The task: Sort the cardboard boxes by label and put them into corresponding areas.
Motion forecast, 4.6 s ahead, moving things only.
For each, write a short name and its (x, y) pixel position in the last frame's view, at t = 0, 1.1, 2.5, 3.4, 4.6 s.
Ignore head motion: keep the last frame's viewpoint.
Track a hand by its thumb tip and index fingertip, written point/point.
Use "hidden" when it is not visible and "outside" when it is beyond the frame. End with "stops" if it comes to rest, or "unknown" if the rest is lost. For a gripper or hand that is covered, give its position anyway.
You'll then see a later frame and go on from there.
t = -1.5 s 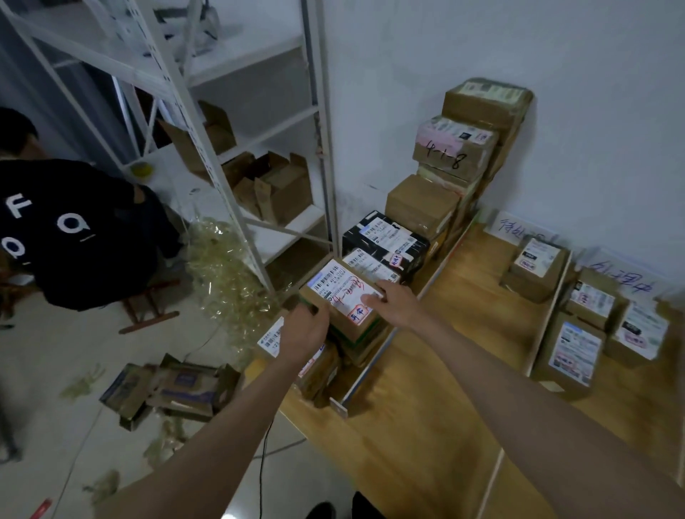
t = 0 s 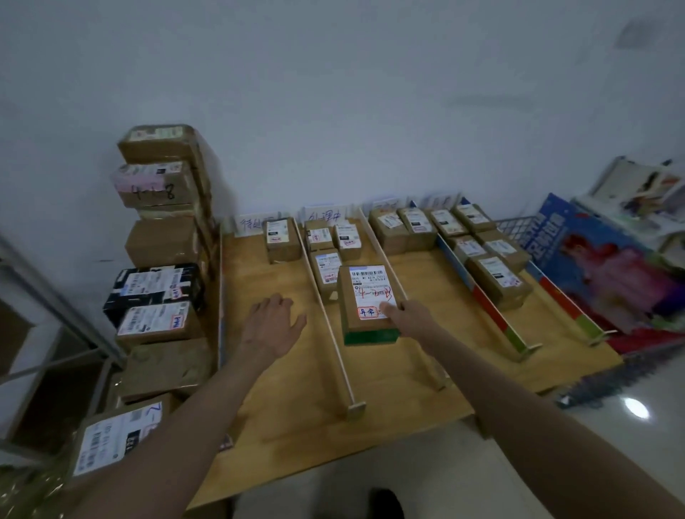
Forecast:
cardboard box with green tape: (367, 304) (580, 304) (539, 272) (531, 280) (532, 278)
left hand: (304, 311)/(291, 302) (529, 292)/(507, 286) (519, 268)/(502, 269) (520, 268)/(503, 269) (394, 341)/(360, 339)
right hand: (382, 302)/(383, 311) (608, 307)/(602, 318) (560, 270)/(560, 274) (546, 275)/(549, 281) (432, 297)/(417, 283)

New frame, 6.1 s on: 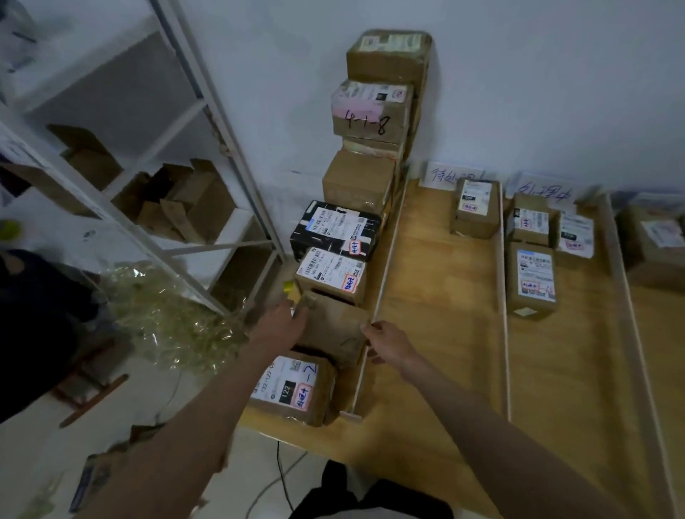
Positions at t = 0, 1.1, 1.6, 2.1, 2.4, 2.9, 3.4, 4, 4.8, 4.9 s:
cardboard box labeled 150: (330, 326) (334, 353) (375, 356) (477, 355) (504, 337) (471, 240) (439, 196) (431, 196) (427, 200) (427, 200)
left hand: (308, 303)/(297, 311) (320, 312)/(318, 307) (377, 292)/(378, 287) (415, 300)/(408, 280) (430, 291)/(420, 273) (428, 240)/(416, 224) (422, 223)/(414, 212) (423, 228)/(415, 215) (436, 214)/(426, 203) (427, 213)/(417, 203)
right hand: (360, 322)/(365, 333) (378, 342)/(381, 345) (403, 362)/(404, 370) (497, 372)/(491, 391) (519, 351)/(513, 369) (480, 249)/(479, 263) (446, 200)/(447, 214) (436, 200)/(435, 212) (485, 204)/(494, 195) (478, 204)/(487, 197)

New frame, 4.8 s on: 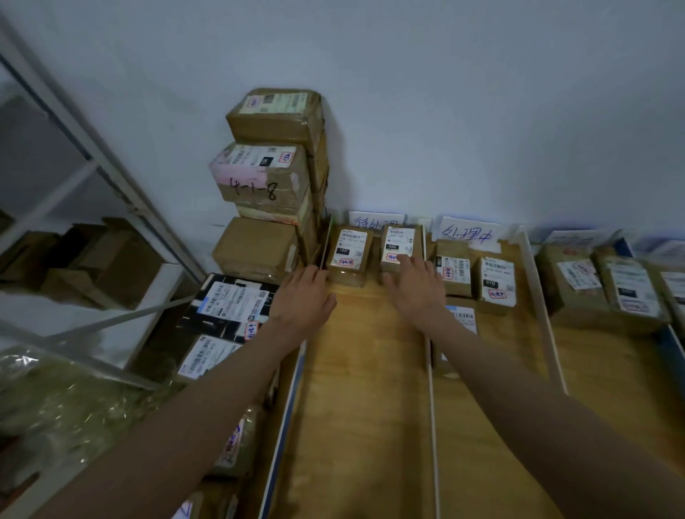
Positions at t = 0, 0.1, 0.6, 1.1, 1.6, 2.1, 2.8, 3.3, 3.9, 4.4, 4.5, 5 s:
cardboard box with pink patch marked 4-1-8: (260, 173) (260, 173) (260, 173) (265, 173) (243, 174) (250, 240) (272, 290) (348, 350) (597, 501) outside outside (676, 395)
left hand: (333, 290)/(325, 274) (320, 292)/(313, 278) (226, 234)/(219, 224) (229, 163)/(219, 171) (205, 151)/(194, 152) (208, 200)/(199, 180) (243, 303)/(243, 304) (330, 360)/(323, 365) outside outside outside outside/(667, 422)
right hand: (388, 272)/(399, 258) (378, 274)/(390, 263) (300, 224)/(320, 217) (286, 160)/(300, 179) (245, 191)/(285, 171) (265, 249)/(276, 254) (286, 297)/(295, 309) (447, 426)/(472, 409) outside outside outside outside

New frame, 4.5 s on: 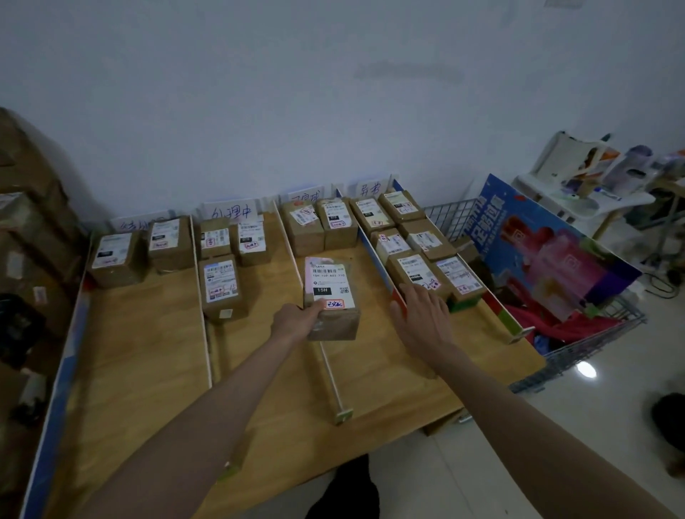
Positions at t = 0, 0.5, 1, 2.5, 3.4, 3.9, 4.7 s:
cardboard box with pink patch marked 4-1-8: (331, 297) (353, 260) (358, 252) stops
left hand: (326, 298)/(317, 320) (350, 263)/(349, 278) (359, 260)/(355, 270) (248, 386)/(207, 378) outside outside outside
right hand: (394, 302)/(402, 287) (410, 259)/(412, 249) (418, 248)/(418, 240) (329, 319)/(317, 294) (77, 416)/(77, 379) outside outside

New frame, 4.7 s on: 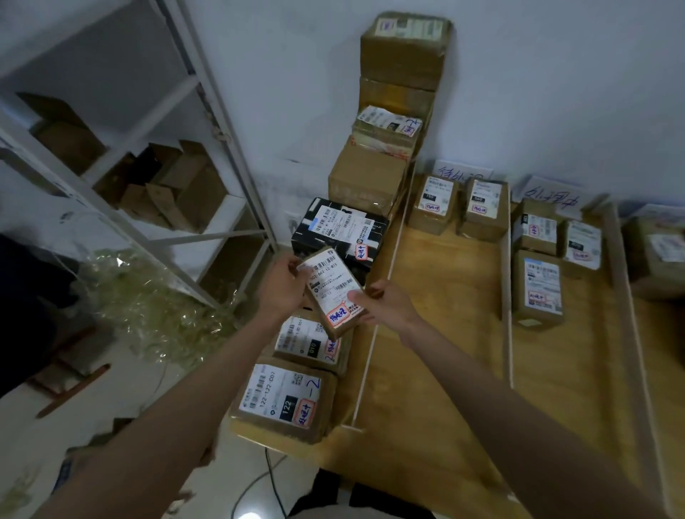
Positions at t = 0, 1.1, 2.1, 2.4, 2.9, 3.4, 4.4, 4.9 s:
small cardboard box with large white label: (333, 290) (371, 334) (478, 280) (487, 265) (496, 251) stops
left hand: (311, 266)/(304, 262) (375, 329)/(369, 317) (487, 272)/(474, 268) (493, 258)/(481, 255) (501, 242)/(486, 237) (471, 287)/(460, 265) (258, 378)/(249, 354) (263, 380)/(254, 354)
right hand: (349, 293)/(362, 292) (414, 344)/(426, 342) (554, 328)/(565, 313) (557, 316)/(565, 300) (565, 310)/(572, 295) (542, 307)/(550, 287) (314, 389)/(328, 364) (318, 390)/(327, 363)

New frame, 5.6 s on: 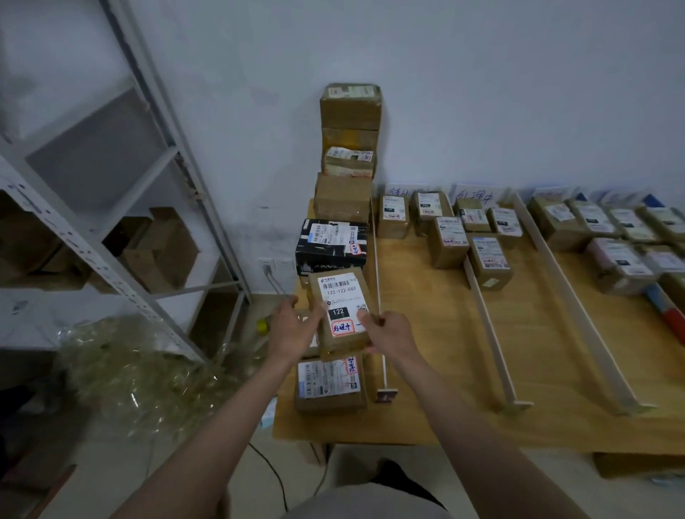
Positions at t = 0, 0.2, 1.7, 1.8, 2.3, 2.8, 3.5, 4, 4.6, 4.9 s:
cardboard box labeled 122: (342, 310) (347, 315) (536, 335) (550, 334) (578, 304) (535, 263) (524, 259) (531, 254) stops
left hand: (327, 301)/(304, 298) (349, 319)/(343, 325) (573, 336)/(548, 344) (593, 335)/(567, 346) (617, 300)/(605, 312) (563, 254)/(536, 264) (553, 263)/(518, 245) (562, 265)/(527, 241) (586, 284)/(547, 258) (534, 296)/(492, 274)
right hand: (354, 311)/(360, 327) (356, 315)/(369, 335) (647, 360)/(647, 341) (670, 360)/(667, 340) outside/(680, 304) (640, 272)/(635, 263) (627, 277)/(622, 270) (628, 275)/(623, 266) (641, 273)/(629, 256) (599, 272)/(585, 251)

